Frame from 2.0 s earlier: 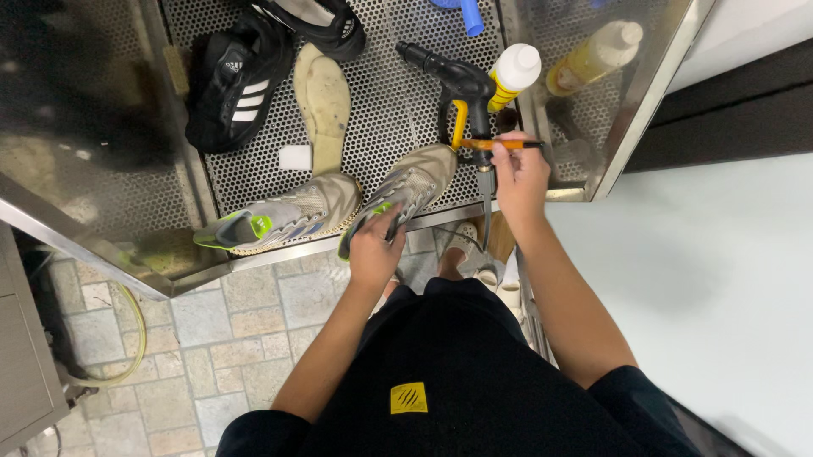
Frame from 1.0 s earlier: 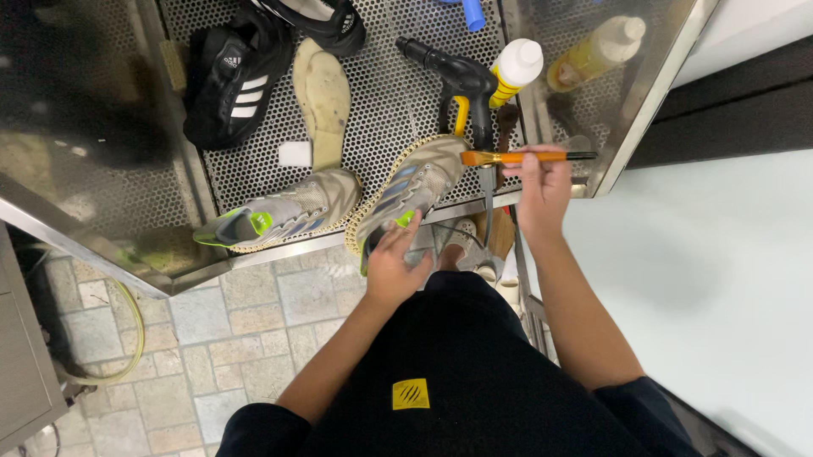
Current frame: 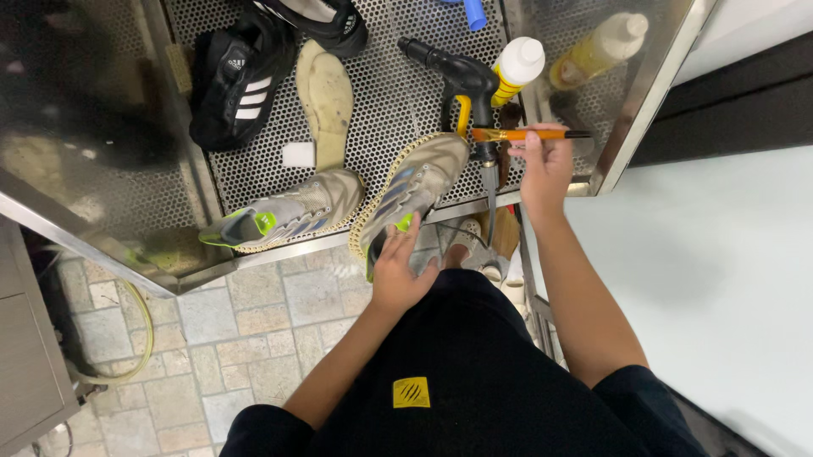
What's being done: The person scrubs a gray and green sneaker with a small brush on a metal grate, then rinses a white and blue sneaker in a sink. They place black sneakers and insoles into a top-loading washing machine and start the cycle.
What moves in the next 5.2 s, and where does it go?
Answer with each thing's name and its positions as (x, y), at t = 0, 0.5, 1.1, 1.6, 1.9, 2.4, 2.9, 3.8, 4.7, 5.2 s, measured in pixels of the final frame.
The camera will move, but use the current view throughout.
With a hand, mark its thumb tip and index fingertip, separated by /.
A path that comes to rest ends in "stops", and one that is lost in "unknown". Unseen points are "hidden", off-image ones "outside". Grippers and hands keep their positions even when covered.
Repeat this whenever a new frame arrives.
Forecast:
gray and green sneaker: (409, 194) (397, 180) (394, 191) (393, 194) (394, 197) (393, 194) (393, 198) (390, 193) stops
small orange brush: (527, 135) (546, 155) (500, 136) (461, 132) (476, 138) (555, 145) (532, 147) (489, 125) (547, 153) (492, 124)
left hand: (435, 261)/(413, 215) (421, 235)/(392, 194) (360, 236)/(348, 237) (371, 247)/(332, 226) (375, 251)/(334, 227) (382, 251)/(334, 226) (387, 254)/(337, 227) (381, 248)/(333, 223) stops
right hand: (533, 136)/(535, 127) (540, 157)/(547, 149) (507, 135)/(507, 127) (465, 132)/(467, 124) (479, 135)/(480, 127) (552, 146)/(558, 141) (533, 145)/(535, 139) (495, 123)/(498, 116) (541, 153)/(547, 147) (497, 122)/(498, 116)

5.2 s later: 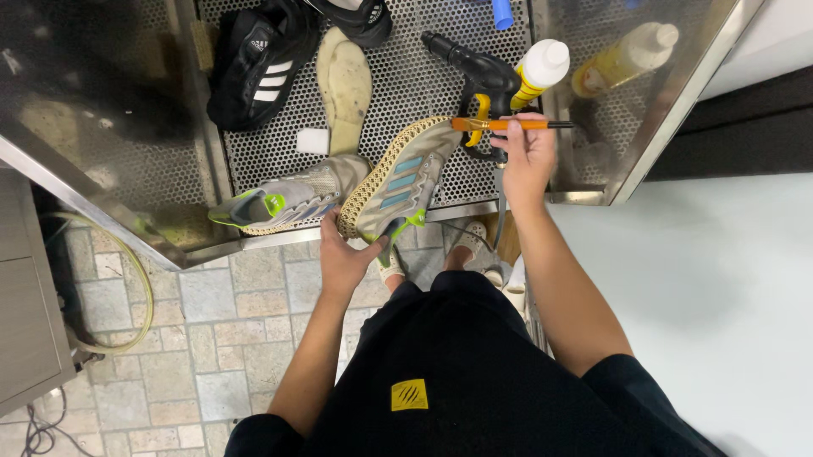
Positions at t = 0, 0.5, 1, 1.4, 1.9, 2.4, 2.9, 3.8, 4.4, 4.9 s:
gray and green sneaker: (399, 183) (400, 183) (404, 183) (413, 189) (411, 178) (410, 178) (407, 147) (420, 147) stops
small orange brush: (511, 124) (530, 139) (553, 160) (554, 168) (440, 196) (514, 156) (559, 163) (499, 165) (503, 164) (563, 150)
left hand: (387, 238)/(342, 209) (384, 237)/(342, 209) (369, 228)/(349, 206) (356, 210)/(359, 211) (362, 196)/(364, 203) (368, 184)/(367, 188) (372, 164)/(372, 172) (398, 157)/(404, 160) (400, 160)/(412, 164) (393, 161)/(401, 164)
right hand: (516, 123)/(518, 117) (528, 142)/(532, 133) (547, 163)/(553, 157) (556, 170)/(561, 161) (443, 196)/(444, 187) (516, 157)/(519, 148) (554, 166)/(558, 158) (498, 169)/(501, 154) (498, 167)/(499, 154) (552, 153)/(559, 140)

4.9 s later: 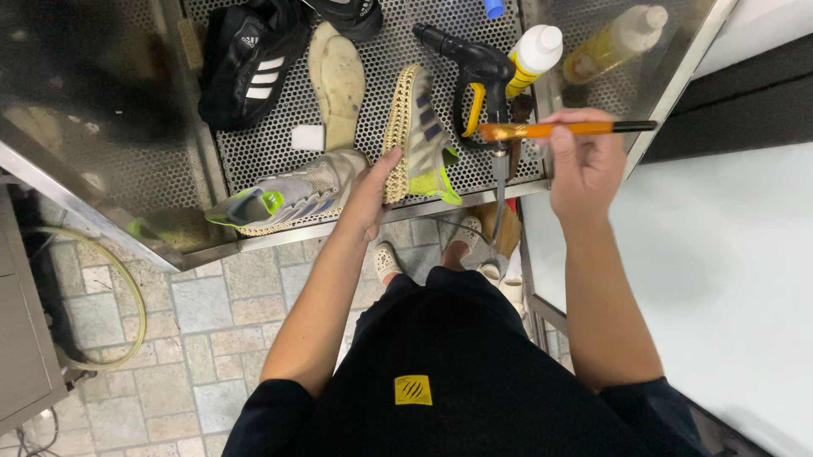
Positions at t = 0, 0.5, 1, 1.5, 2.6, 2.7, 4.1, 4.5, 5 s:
gray and green sneaker: (417, 137) (419, 136) (415, 138) (415, 139) (409, 146) (412, 149) (414, 149) (409, 149) (410, 154)
small orange brush: (565, 129) (557, 143) (554, 148) (578, 148) (482, 135) (476, 130) (521, 151) (505, 131) (485, 142)
left hand: (393, 151)/(399, 156) (396, 149)/(409, 158) (389, 155)/(402, 163) (391, 157)/(405, 164) (393, 172)/(391, 174) (395, 176)/(391, 175) (396, 173)/(407, 177) (390, 174)/(403, 173) (394, 188)/(400, 184)
right hand: (554, 133)/(561, 120) (555, 144)/(560, 137) (550, 149)/(554, 143) (573, 147)/(578, 139) (487, 130)/(488, 123) (477, 128)/(480, 121) (528, 151)/(526, 142) (510, 126)/(507, 121) (497, 133)/(494, 126)

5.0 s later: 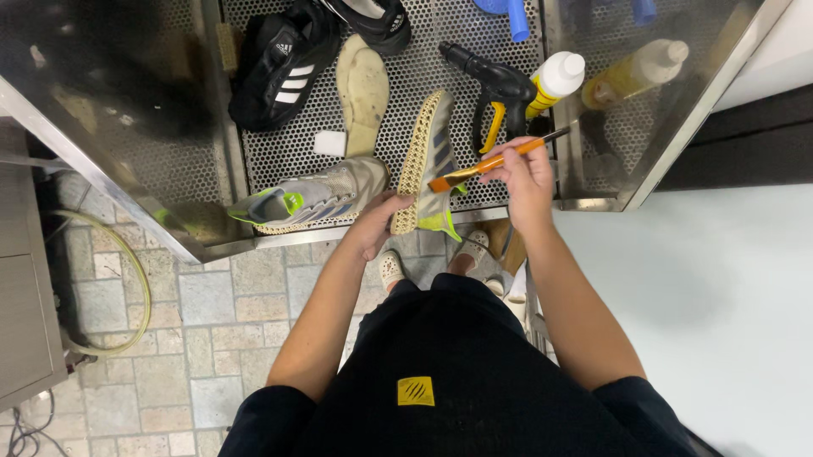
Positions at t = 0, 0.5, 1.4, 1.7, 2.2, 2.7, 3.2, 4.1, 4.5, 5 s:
gray and green sneaker: (427, 165) (420, 174) (428, 183) (425, 182) (418, 182) (419, 180) (430, 176) (439, 166) stops
small orange brush: (502, 159) (485, 159) (570, 168) (543, 149) (492, 134) (495, 179) (581, 170) (508, 138) (497, 189) (592, 144)
left hand: (409, 197)/(415, 193) (393, 221)/(402, 208) (397, 227)/(408, 220) (396, 226)/(406, 218) (388, 225)/(400, 219) (388, 224)/(397, 219) (400, 222)/(410, 216) (406, 217)/(415, 205) (405, 204)/(410, 192) (404, 203)/(412, 194)
right hand: (514, 151)/(511, 144) (497, 153)/(495, 146) (567, 169)/(569, 163) (553, 151)/(557, 142) (497, 131)/(499, 124) (497, 180)/(495, 170) (575, 171)/(579, 166) (509, 142)/(511, 128) (494, 195)/(493, 183) (589, 144)/(594, 137)

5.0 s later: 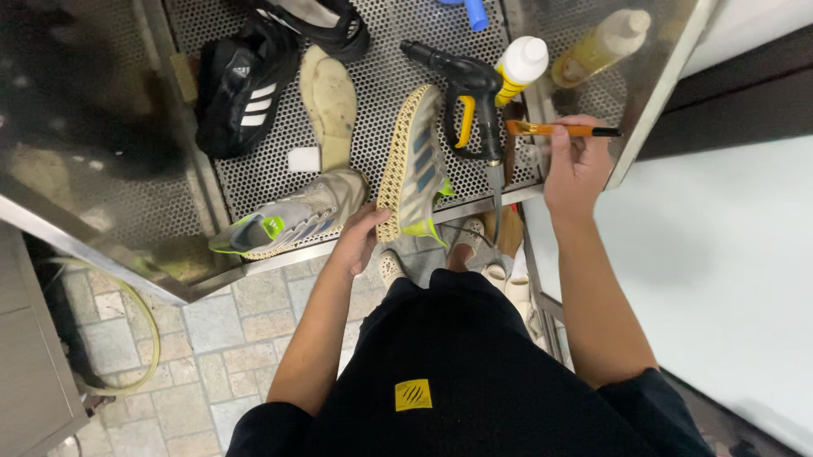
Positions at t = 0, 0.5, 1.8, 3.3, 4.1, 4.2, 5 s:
gray and green sneaker: (413, 165) (395, 141) (397, 137) (420, 176) (382, 163) (378, 163) (269, 213)
small orange brush: (561, 129) (542, 159) (562, 155) (521, 94) (529, 167) (520, 157) (489, 175)
left hand: (384, 211)/(392, 199) (370, 175)/(386, 173) (378, 174)/(394, 170) (358, 229)/(390, 208) (344, 219)/(387, 203) (339, 221)/(379, 204) (256, 298)/(285, 266)
right hand: (558, 130)/(563, 122) (538, 161)/(541, 155) (558, 156)/(563, 150) (526, 94)/(531, 81) (531, 182)/(534, 172) (520, 179)/(523, 167) (337, 254)/(332, 242)

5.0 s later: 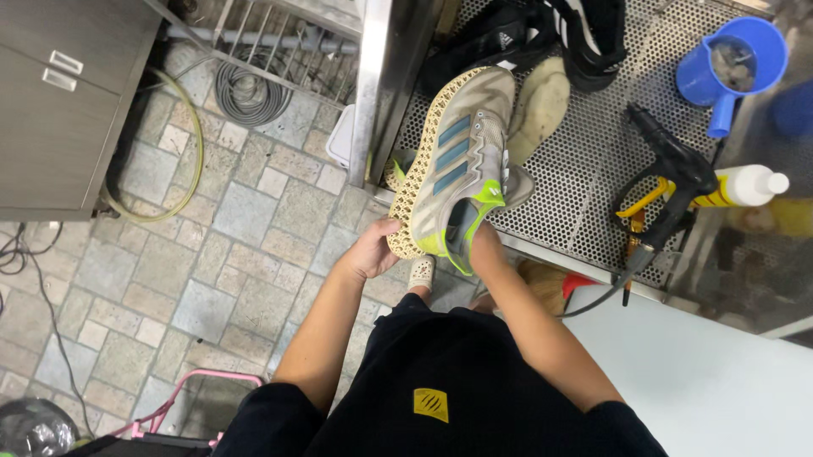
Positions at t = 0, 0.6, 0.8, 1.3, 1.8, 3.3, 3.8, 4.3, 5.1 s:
gray and green sneaker: (455, 161) (430, 176) (444, 194) (462, 207) (473, 207) outside outside outside outside
gray and green sneaker: (511, 188) (504, 209) (532, 221) (544, 226) (527, 202) outside outside outside hidden
left hand: (397, 221)/(424, 211) (377, 243)/(423, 232) (402, 255)/(446, 245) (445, 264)/(474, 251) (473, 274)/(490, 252) (82, 90)/(111, 72) (74, 0)/(105, 3) outside outside
right hand: (457, 231)/(459, 218) (472, 250)/(478, 232) (531, 273)/(532, 256) (522, 280)/(525, 263) (513, 256)/(527, 249) outside unknown

